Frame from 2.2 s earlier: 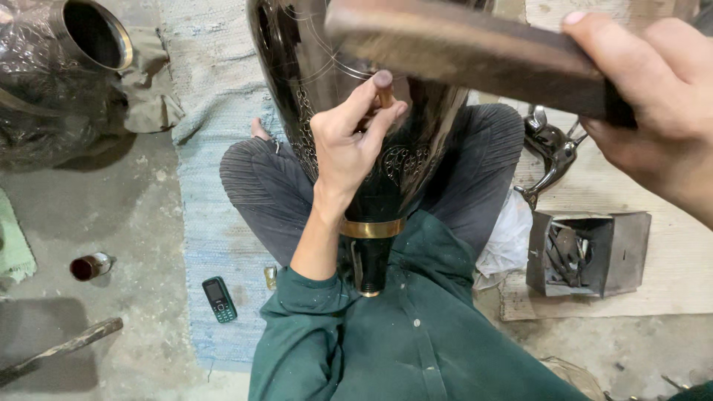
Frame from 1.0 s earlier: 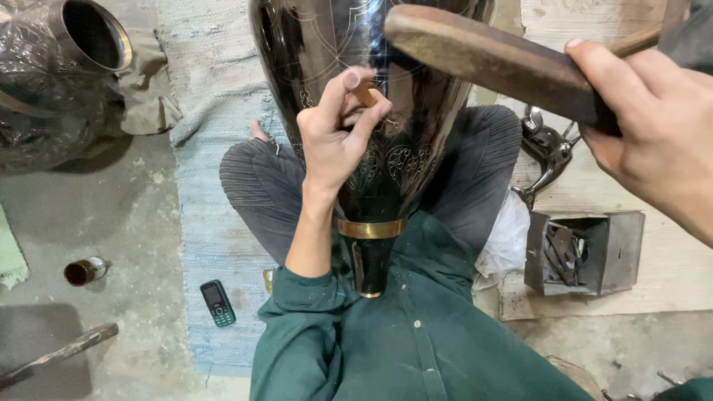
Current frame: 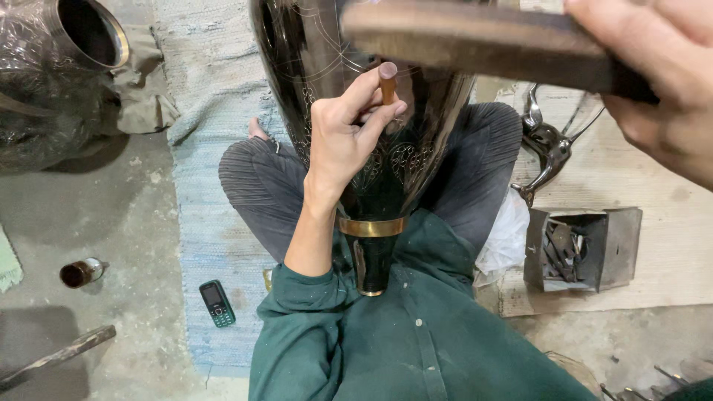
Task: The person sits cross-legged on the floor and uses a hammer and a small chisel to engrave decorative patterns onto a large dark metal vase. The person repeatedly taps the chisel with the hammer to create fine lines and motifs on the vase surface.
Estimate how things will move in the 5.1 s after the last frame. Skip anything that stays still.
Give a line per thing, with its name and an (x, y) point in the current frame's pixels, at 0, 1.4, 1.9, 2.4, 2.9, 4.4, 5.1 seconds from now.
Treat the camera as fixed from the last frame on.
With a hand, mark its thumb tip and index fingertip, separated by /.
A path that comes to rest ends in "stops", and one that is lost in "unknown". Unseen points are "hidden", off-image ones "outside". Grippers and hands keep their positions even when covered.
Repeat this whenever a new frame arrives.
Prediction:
small orange-handled chisel: (388, 89) (431, 88) (461, 122) (458, 122) (450, 106) (387, 97) (370, 113)
flat dark wooden mallet: (501, 45) (512, 109) (556, 157) (516, 154) (520, 172) (478, 66) (438, 63)
left hand: (400, 101)/(385, 78) (429, 113)/(449, 61) (445, 131)/(483, 105) (441, 134)/(482, 107) (438, 127)/(472, 93) (396, 112)/(386, 77) (384, 119)/(372, 104)
right hand: (618, 89)/(563, 32) (530, 148)/(548, 130) (509, 174)/(537, 161) (518, 185)/(539, 156) (496, 195)/(527, 168) (574, 110)/(532, 34) (557, 75)/(500, 33)

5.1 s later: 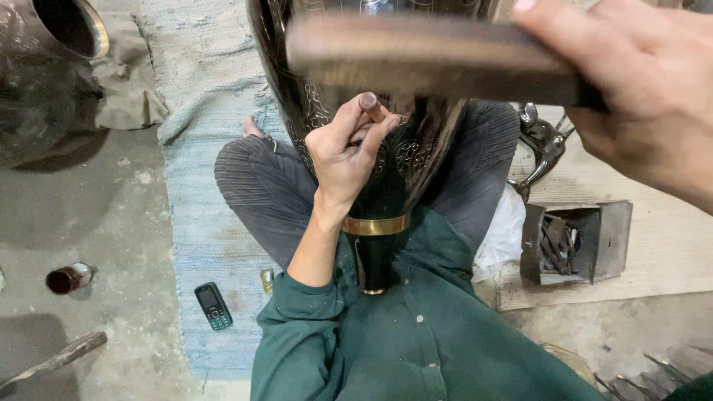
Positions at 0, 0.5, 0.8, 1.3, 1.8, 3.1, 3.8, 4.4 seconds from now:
small orange-handled chisel: (375, 111) (382, 112) (384, 115) (390, 94) (406, 100) (440, 114) (334, 36) (407, 39)
flat dark wooden mallet: (451, 60) (491, 42) (476, 64) (510, 71) (503, 91) (589, 123) (553, 124) (527, 86)
left hand: (390, 118)/(377, 102) (397, 121)/(379, 108) (393, 125)/(382, 107) (401, 106)/(389, 71) (416, 107)/(412, 64) (432, 131)/(459, 93) (369, 59)/(352, 18) (422, 64)/(413, 1)
right hand: (572, 72)/(519, 29) (606, 95)/(520, 54) (587, 104)/(549, 44) (596, 113)/(560, 50) (606, 125)/(567, 70) (564, 149)/(605, 120) (536, 171)/(566, 129) (570, 135)/(566, 78)

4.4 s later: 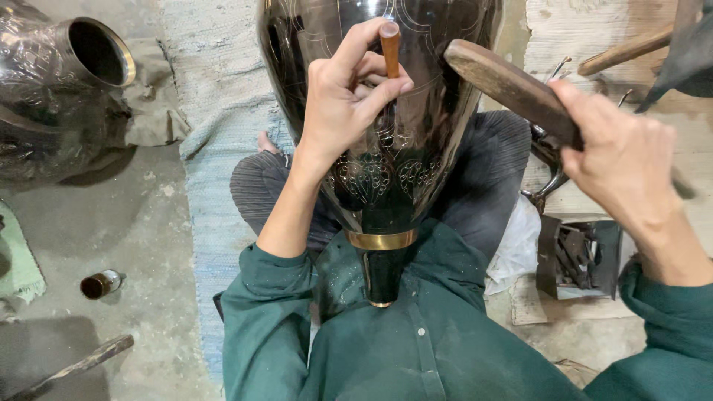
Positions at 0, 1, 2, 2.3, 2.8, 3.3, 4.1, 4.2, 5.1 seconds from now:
small orange-handled chisel: (391, 58) (452, 114) (443, 82) (410, 77) (394, 59) (408, 65) (421, 78) (414, 85) (452, 98)
flat dark wooden mallet: (518, 95) (590, 168) (614, 78) (505, 53) (543, 34) (521, 37) (636, 58) (519, 83) (518, 152)
left hand: (408, 80)/(392, 24) (430, 126)/(478, 94) (433, 104)/(459, 51) (416, 97)/(411, 50) (411, 79)/(398, 28) (418, 84)/(415, 32) (421, 99)/(433, 43) (421, 101)/(432, 47) (443, 118)/(483, 76)
right hand: (567, 142)/(556, 85) (533, 176)/(574, 167) (559, 133)/(614, 74) (593, 84)/(581, 22) (597, 74)/(578, 15) (593, 73)/outside (572, 109)/(615, 49) (585, 120)/(593, 60) (512, 184)/(538, 147)

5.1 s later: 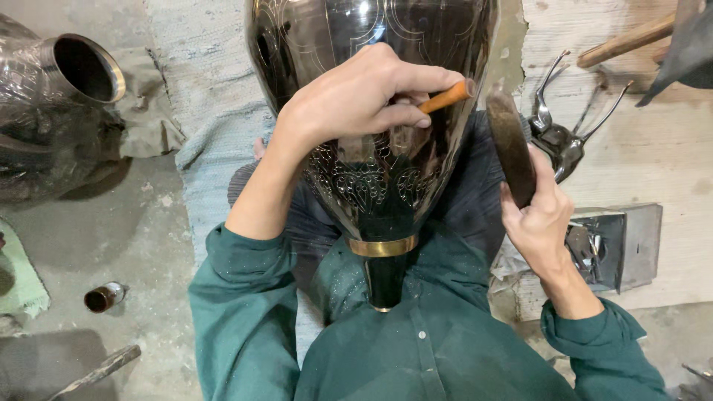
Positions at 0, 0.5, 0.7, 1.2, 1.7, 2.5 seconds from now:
small orange-handled chisel: (441, 100) (446, 111) (433, 92) (382, 93) (387, 75) (412, 87)
flat dark wooden mallet: (511, 150) (549, 137) (569, 109) (468, 57) (491, 47) (509, 88)
left hand: (432, 120)/(472, 78) (430, 126)/(469, 91) (423, 114)/(448, 65) (397, 105)/(381, 83) (401, 97)/(388, 48) (412, 111)/(424, 57)
right hand: (507, 182)/(531, 145) (523, 165)/(564, 134) (545, 148)/(589, 98) (577, 70)/(536, 8) (584, 95)/(549, 23) (549, 138)/(544, 82)

